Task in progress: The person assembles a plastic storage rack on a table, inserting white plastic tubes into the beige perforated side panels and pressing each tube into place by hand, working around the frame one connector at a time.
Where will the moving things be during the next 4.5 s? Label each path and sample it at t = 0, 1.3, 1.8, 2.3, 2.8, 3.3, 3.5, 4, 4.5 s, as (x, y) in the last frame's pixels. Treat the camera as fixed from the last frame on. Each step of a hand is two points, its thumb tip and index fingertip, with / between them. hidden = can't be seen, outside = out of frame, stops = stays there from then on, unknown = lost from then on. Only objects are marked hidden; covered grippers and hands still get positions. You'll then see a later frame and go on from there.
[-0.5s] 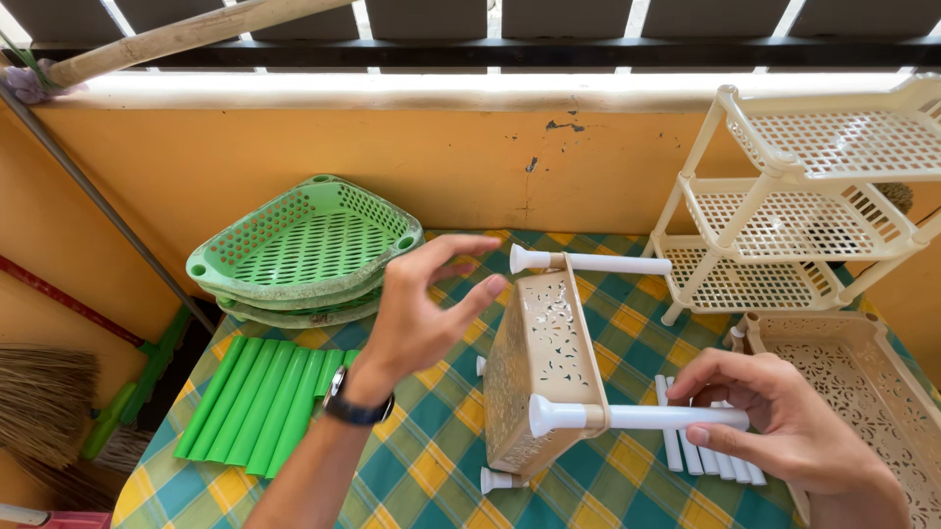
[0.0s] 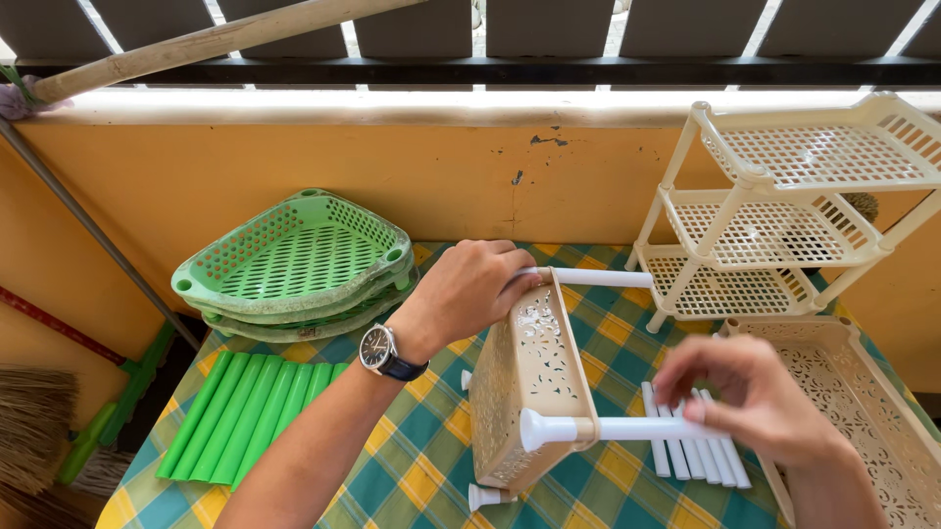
beige perforated tray with white feet: (529, 382) (510, 429) (510, 441) (517, 442) (534, 442) (535, 440) (538, 445) (538, 441) (539, 454)
white plastic tube: (603, 278) (615, 325) (614, 353) (627, 370) (648, 374) (653, 397) (655, 404) (653, 396) (658, 426)
left hand: (540, 279)/(527, 274) (531, 335)/(529, 312) (525, 365)/(525, 339) (531, 381)/(529, 355) (547, 385)/(542, 357) (553, 384)/(558, 356) (556, 395)/(555, 362) (552, 394)/(554, 362) (558, 408)/(555, 379)
right hand: (683, 406)/(672, 388) (652, 315)/(633, 327) (655, 348)/(645, 358) (664, 361)/(662, 354) (682, 369)/(685, 375) (679, 416)/(691, 428) (664, 425)/(680, 422) (655, 414)/(661, 385) (692, 449)/(685, 436)

